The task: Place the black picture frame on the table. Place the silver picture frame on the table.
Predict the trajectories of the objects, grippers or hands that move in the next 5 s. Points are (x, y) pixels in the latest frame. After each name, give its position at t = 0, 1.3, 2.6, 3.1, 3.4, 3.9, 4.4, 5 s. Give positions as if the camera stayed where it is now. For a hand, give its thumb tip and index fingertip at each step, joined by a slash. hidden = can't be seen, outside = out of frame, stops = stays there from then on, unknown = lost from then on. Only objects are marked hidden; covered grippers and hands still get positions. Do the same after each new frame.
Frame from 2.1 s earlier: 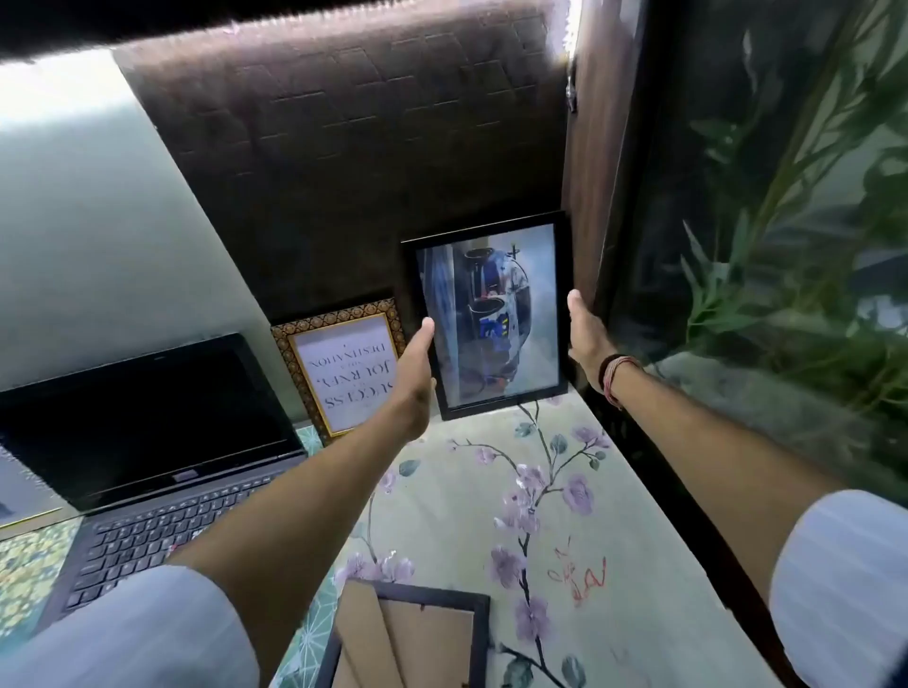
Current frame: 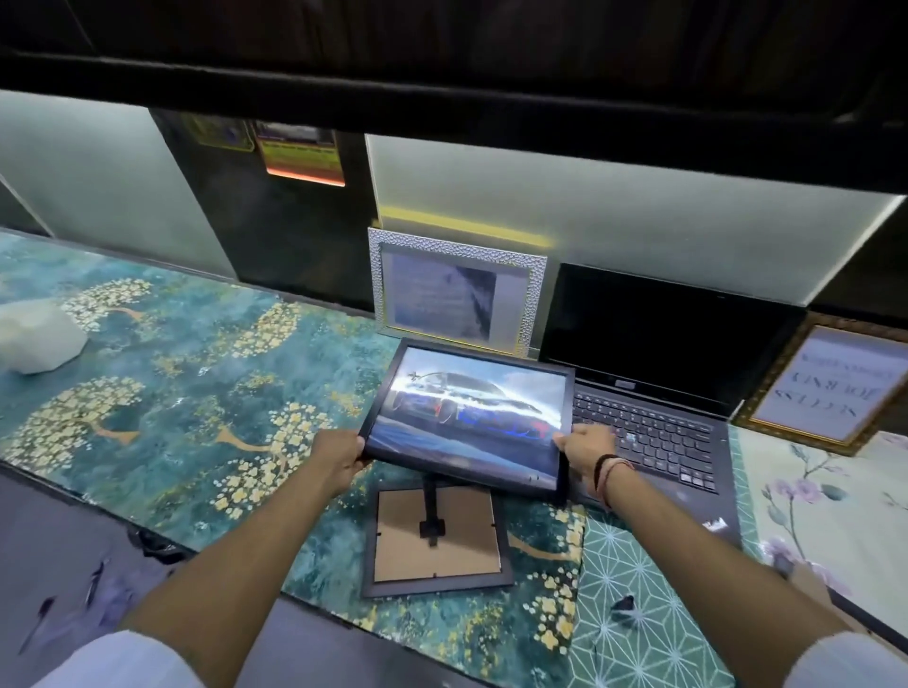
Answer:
silver textured picture frame: (454, 294) (463, 303) (670, 428) outside outside outside outside outside
left hand: (362, 437)/(369, 428) (387, 302)/(375, 276) (587, 440)/(609, 435) (882, 465)/outside outside outside outside outside
right hand: (551, 446)/(563, 443) (518, 319)/(522, 308) (794, 529)/(754, 521) outside outside outside outside outside

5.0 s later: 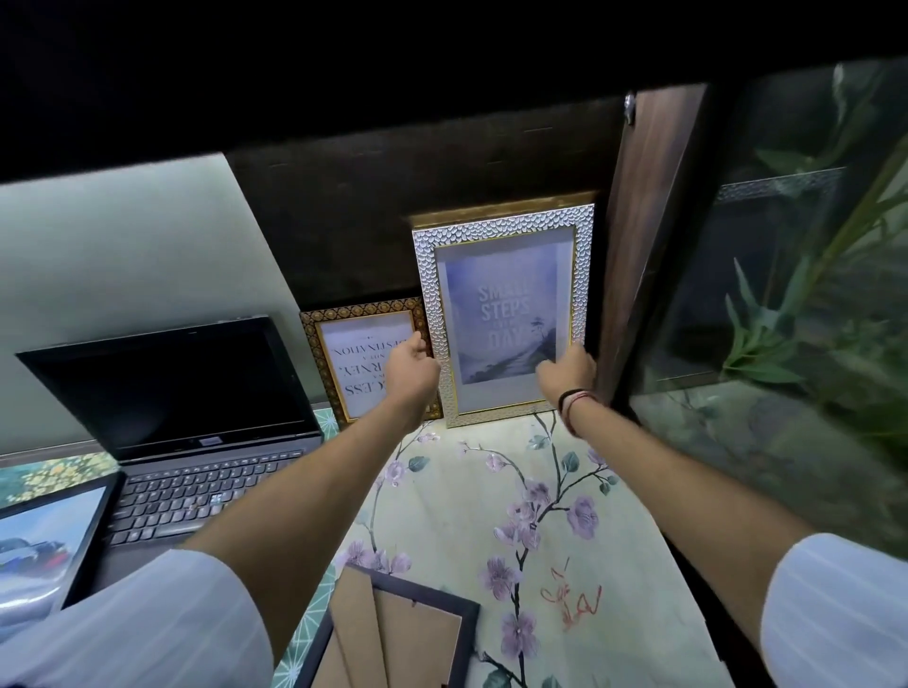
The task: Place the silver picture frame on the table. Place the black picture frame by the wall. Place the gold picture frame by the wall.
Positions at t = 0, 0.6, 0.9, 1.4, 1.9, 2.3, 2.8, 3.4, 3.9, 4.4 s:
black picture frame with car photo: (40, 553) (40, 553) (40, 553) (23, 579) outside (21, 424) (22, 420) outside stops
silver textured picture frame: (506, 314) (538, 331) stops
left hand: (430, 376)/(444, 348) (185, 458)/(180, 431) outside outside outside outside outside outside (205, 486)/(231, 450) (337, 410)/(340, 379)
right hand: (549, 369)/(564, 360) (224, 447)/(221, 465) (40, 547)/(21, 556) (66, 560)/(103, 557) (29, 476)/(21, 463) (42, 460)/(95, 424) (20, 464)/(98, 419) (41, 461)/(73, 442) (304, 424)/(310, 413) (408, 400)/(414, 370)

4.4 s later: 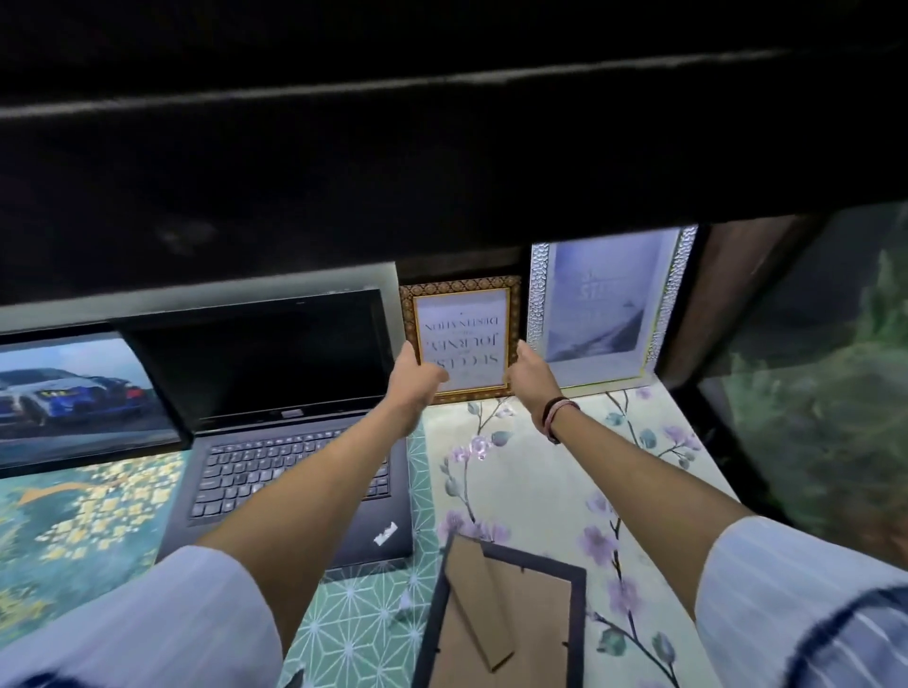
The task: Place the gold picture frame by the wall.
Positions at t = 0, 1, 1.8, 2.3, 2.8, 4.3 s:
gold picture frame with 'Success' quote: (463, 339) (451, 394) (96, 486) outside outside outside
left hand: (442, 384)/(438, 354) (421, 426)/(421, 419) outside outside outside outside
right hand: (510, 376)/(506, 347) (484, 420)/(491, 405) (102, 447)/(94, 464) outside outside outside

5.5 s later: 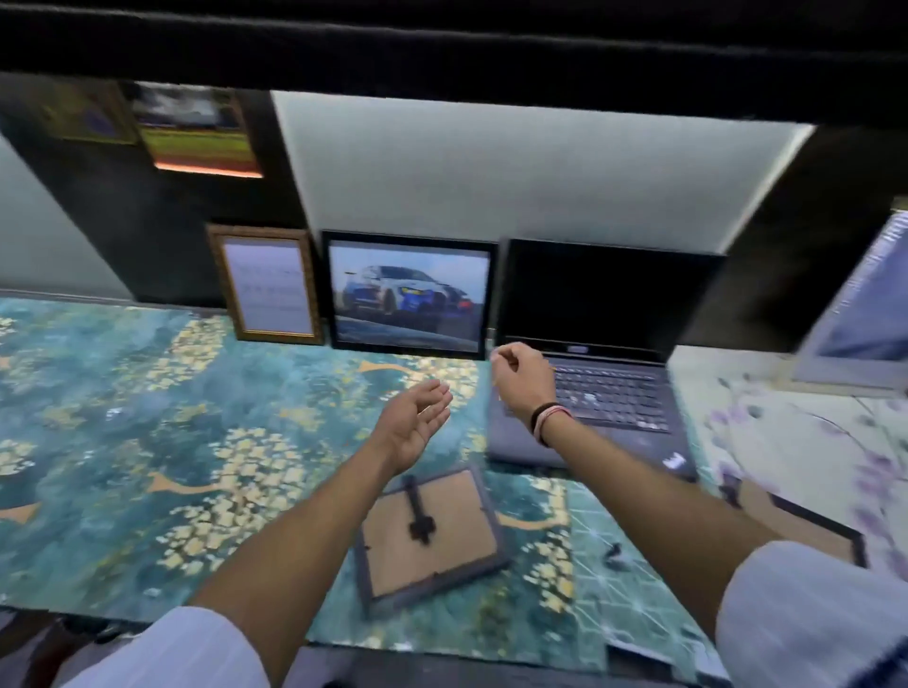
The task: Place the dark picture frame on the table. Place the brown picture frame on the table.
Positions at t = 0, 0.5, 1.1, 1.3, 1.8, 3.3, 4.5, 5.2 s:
dark picture frame with 'Stay Focused' quote: (797, 525) (797, 525) (784, 586) (803, 597) (862, 549) (836, 501) stops
left hand: (441, 398)/(442, 385) (718, 542)/(734, 534) (757, 574)/(736, 525) (785, 567)/(771, 544) (799, 519)/(819, 525) (772, 541)/(755, 516) (452, 524)/(450, 509) (428, 519)/(428, 505)
right hand: (496, 359)/(489, 364) (810, 554)/(797, 548) (871, 627)/(866, 626) (904, 626)/(879, 607) outside (882, 597)/(871, 574) (554, 547)/(550, 560) (489, 522)/(502, 523)

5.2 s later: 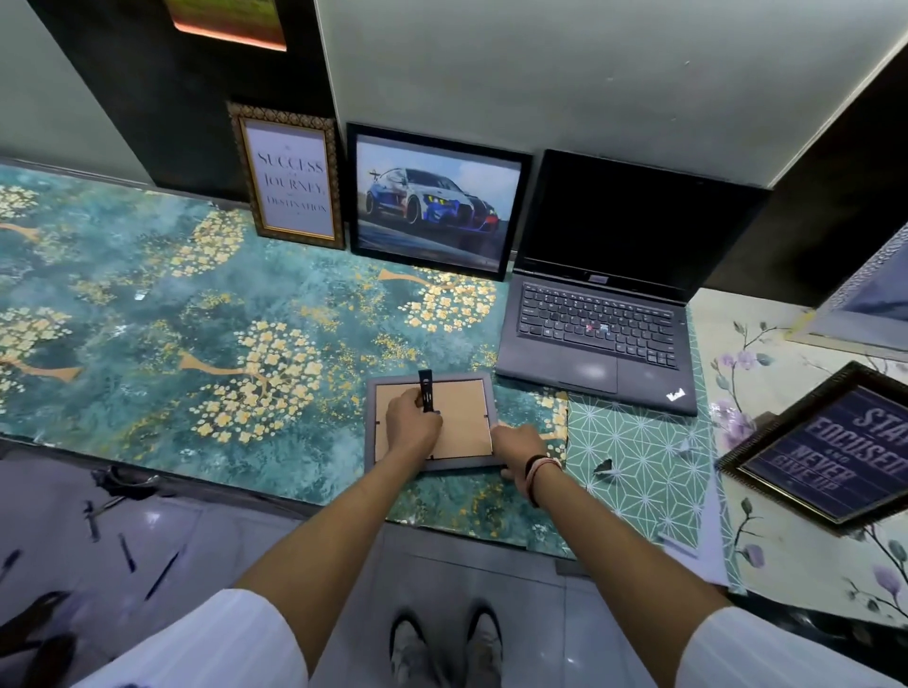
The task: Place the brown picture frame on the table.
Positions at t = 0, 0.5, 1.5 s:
brown picture frame with 'Great Things' quote: (431, 420) (433, 417) (414, 338)
left hand: (437, 420)/(439, 408) (394, 406)/(375, 406) (352, 365)/(349, 360)
right hand: (494, 428)/(505, 433) (493, 414)/(503, 418) (484, 335)/(481, 322)

